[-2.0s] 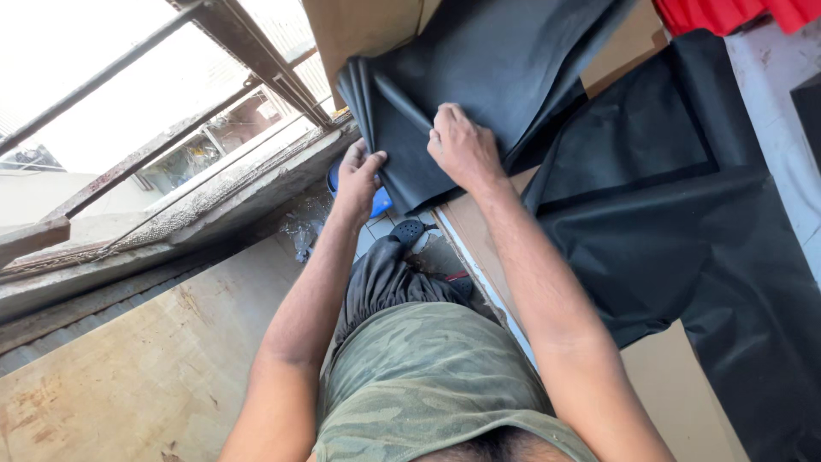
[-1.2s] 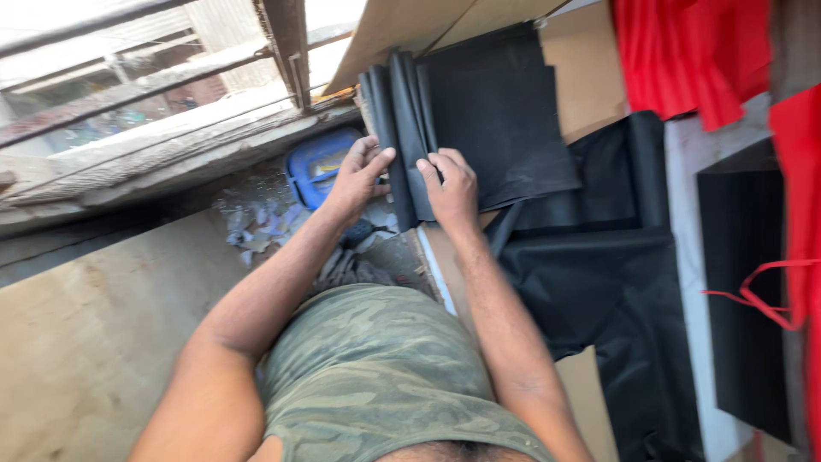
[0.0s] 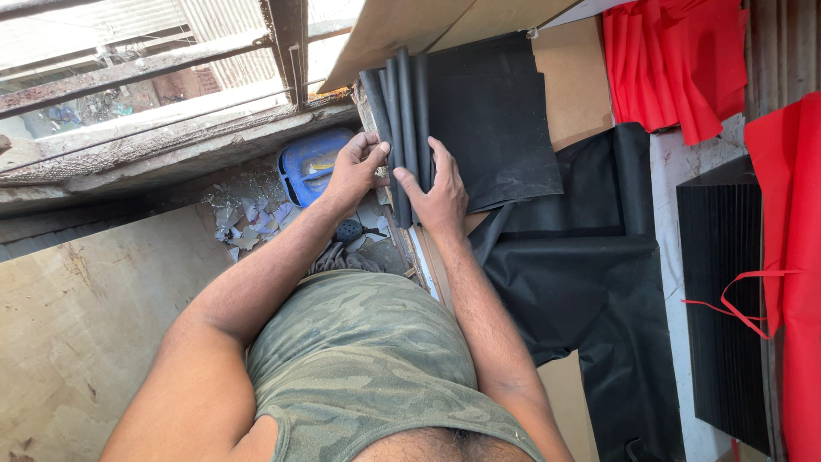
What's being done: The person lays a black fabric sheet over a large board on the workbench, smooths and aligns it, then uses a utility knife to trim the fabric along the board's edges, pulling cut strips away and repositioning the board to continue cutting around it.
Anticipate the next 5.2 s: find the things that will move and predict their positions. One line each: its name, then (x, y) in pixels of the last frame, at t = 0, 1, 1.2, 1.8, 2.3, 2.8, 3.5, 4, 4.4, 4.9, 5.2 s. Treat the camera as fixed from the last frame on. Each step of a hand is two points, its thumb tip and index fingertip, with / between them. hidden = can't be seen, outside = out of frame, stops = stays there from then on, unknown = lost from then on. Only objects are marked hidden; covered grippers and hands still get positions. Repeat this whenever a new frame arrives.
small black fabric piece: (417, 132) (432, 138) (431, 134) (423, 134) (416, 132) (417, 132) (433, 125) (505, 146) (537, 220) hidden hidden
long rectangular brown board: (567, 404) (567, 404) (567, 404) (567, 404) (567, 404) (567, 404) (567, 404) (567, 404) (567, 404) outside outside
left hand: (386, 145)/(388, 141) (391, 152)/(372, 132) (397, 158)/(380, 144) (406, 160)/(393, 160) (398, 156)/(387, 160) (386, 150)/(373, 143) (377, 137)/(361, 135) (427, 200)/(410, 160) (509, 373)/(524, 371) (513, 390)/(525, 369) (523, 385)/(513, 365)
right hand: (410, 168)/(434, 138) (459, 166)/(474, 147) (454, 164)/(466, 148) (427, 170)/(437, 162) (407, 174)/(412, 165) (427, 165)/(425, 160) (429, 165)/(437, 146) (516, 284)/(521, 280) outside outside outside

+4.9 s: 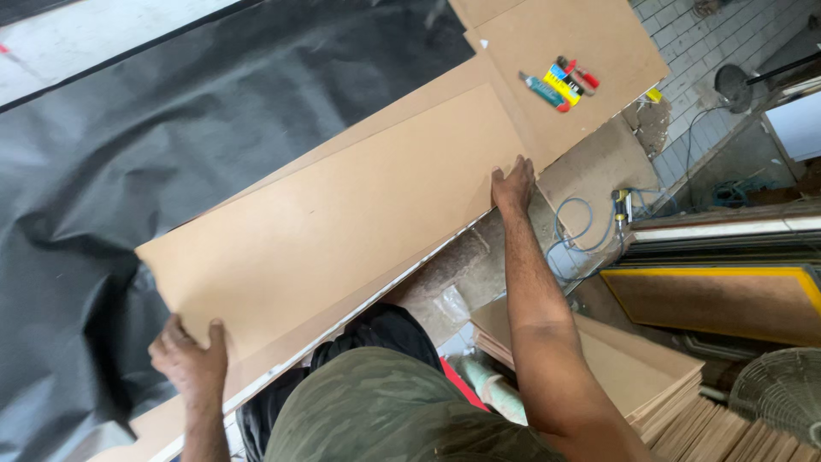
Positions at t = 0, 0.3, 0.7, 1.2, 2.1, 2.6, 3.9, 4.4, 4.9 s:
large black fabric sheet: (167, 154) (167, 154) (167, 154) (167, 154) (57, 179) (120, 205) (191, 138) (97, 224) (83, 345)
long rectangular brown board: (340, 225) (354, 218) (312, 207) (259, 82) (270, 111) (331, 195) (386, 171) (375, 174) (360, 190)
thin black fabric strip: hidden hidden hidden hidden hidden (342, 101) (385, 110) (356, 113) (293, 152)
left hand: (219, 322)/(177, 318) (206, 312)/(182, 330) (133, 343)/(140, 350) (137, 263)/(72, 275) (146, 342)/(147, 354) (187, 413)/(182, 421) (268, 343)/(220, 330) (239, 334)/(198, 335) (151, 332)/(100, 350)
right hand: (490, 162)/(519, 147) (496, 154)/(529, 139) (508, 129)/(515, 129) (458, 51)/(464, 39) (469, 59)/(475, 66) (517, 147)/(521, 152) (525, 169)/(533, 142) (523, 169)/(527, 143) (518, 173)/(524, 159)

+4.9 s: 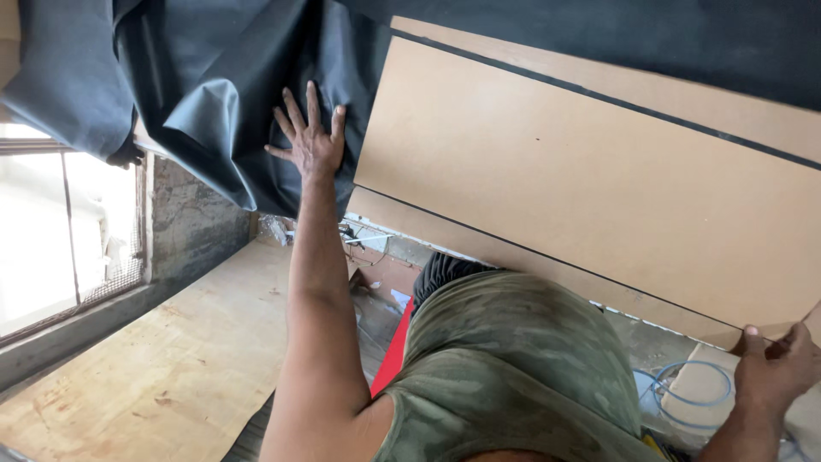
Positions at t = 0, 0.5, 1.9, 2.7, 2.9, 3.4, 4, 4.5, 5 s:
large black fabric sheet: (308, 58) (277, 63) (300, 77) (478, 31) (505, 31) (292, 141) stops
long rectangular brown board: (590, 173) (557, 168) (583, 179) (537, 172) (535, 170) (538, 165) (542, 159) (535, 169) (542, 163)
thin black fabric strip: (603, 99) (603, 99) (623, 100) (569, 88) (579, 88) stops
left hand: (343, 106)/(309, 83) (313, 108)/(271, 91) (348, 190)/(338, 167) (349, 197)/(342, 177) (354, 196)/(342, 178) (351, 192)/(346, 182) (354, 187)/(346, 183) (360, 183)/(357, 175) (348, 194)/(344, 164)
right hand: (747, 331)/(776, 332) (728, 319)/(754, 309) (749, 329)/(763, 323) (757, 332)/(779, 328) (760, 332)/(780, 328) (764, 334)/(787, 328) (768, 334)/(790, 327) (776, 333)/(788, 326) outside

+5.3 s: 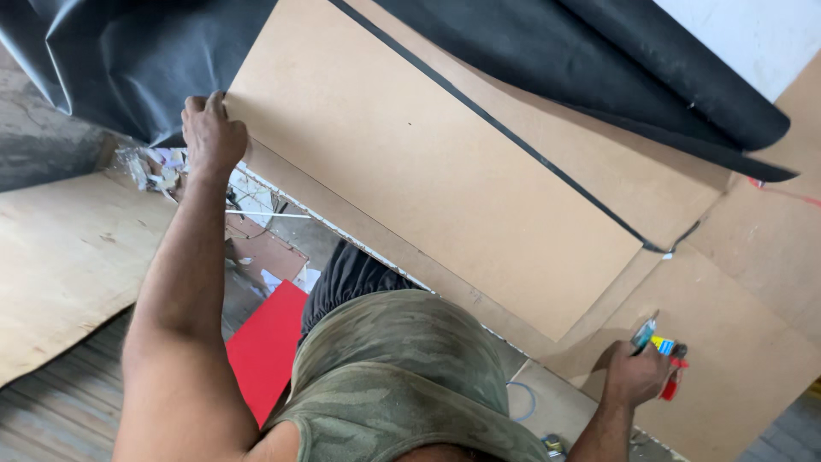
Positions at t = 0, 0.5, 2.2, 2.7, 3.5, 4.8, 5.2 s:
large black fabric sheet: (148, 58) (148, 58) hidden outside (215, 36) (729, 136) (729, 136)
teal utility knife: (644, 335) (473, 116) hidden hidden outside outside (434, 71)
left hand: (231, 123)/(218, 87) (341, 85)/(289, 16) (338, 88)/(286, 6) (335, 86)/(285, 3) (334, 89)/outside (338, 91)/outside (342, 92)/outside
right hand: (636, 345)/(639, 349) (469, 99)/(468, 99) unknown

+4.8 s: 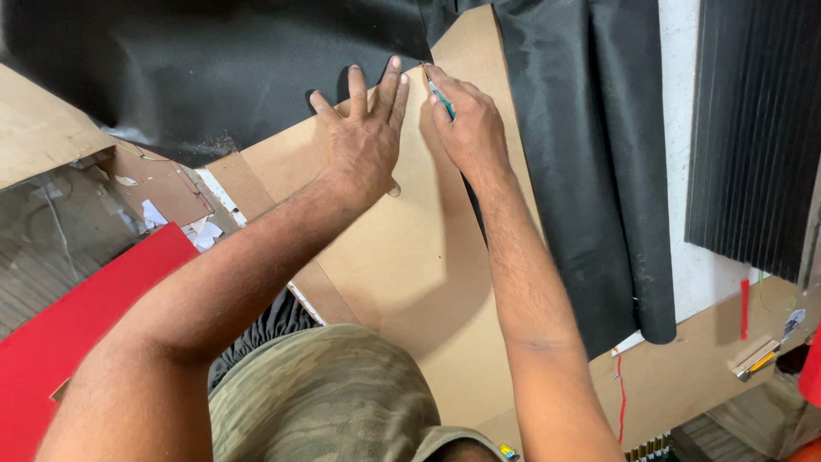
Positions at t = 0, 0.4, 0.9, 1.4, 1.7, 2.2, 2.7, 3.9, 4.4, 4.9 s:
teal utility knife: (441, 99) (491, 242) (499, 271) (515, 325) (540, 404) (554, 434) (544, 406) (562, 438) (533, 431) (529, 417)
left hand: (393, 196)/(399, 82) (394, 196)/(401, 77) (446, 345)/(463, 284) (451, 363)/(478, 306) (450, 363)/(475, 302) (450, 365)/(476, 304) (450, 364)/(476, 304) (452, 369)/(477, 306) (483, 403)/(514, 394) (498, 397)/(533, 387)
right hand: (436, 98)/(431, 65) (485, 235)/(481, 210) (495, 270)/(494, 249) (514, 323)/(512, 306) (537, 399)/(539, 382) (551, 429)/(556, 414) (541, 402)/(544, 387) (561, 436)/(576, 433) (533, 425)/(547, 419) (527, 414)/(544, 405)

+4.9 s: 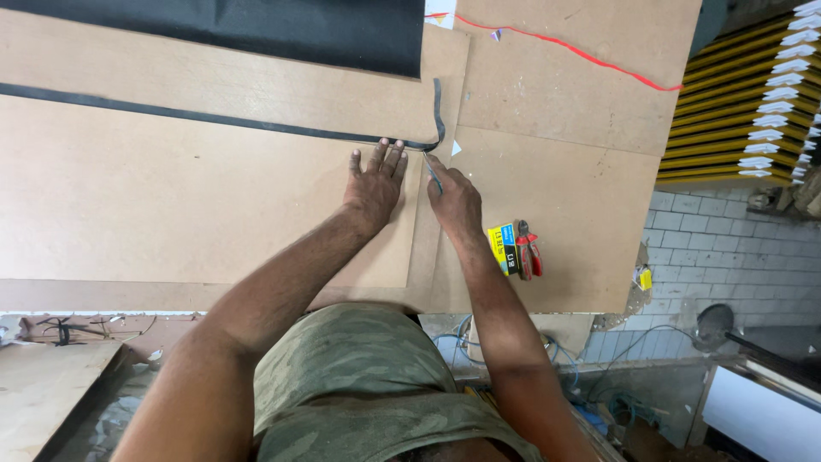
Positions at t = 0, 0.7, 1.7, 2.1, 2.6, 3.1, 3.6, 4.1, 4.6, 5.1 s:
teal utility knife: (435, 180) (449, 171) (265, 375) (146, 406) outside outside outside outside outside (128, 368)
left hand: (383, 200)/(401, 152) (386, 224)/(403, 153) outside outside outside outside outside outside outside outside
right hand: (431, 180)/(430, 153) (456, 176)/(460, 150) (258, 366)/(264, 359) (130, 404)/(144, 393) outside outside outside outside outside (106, 362)/(148, 358)

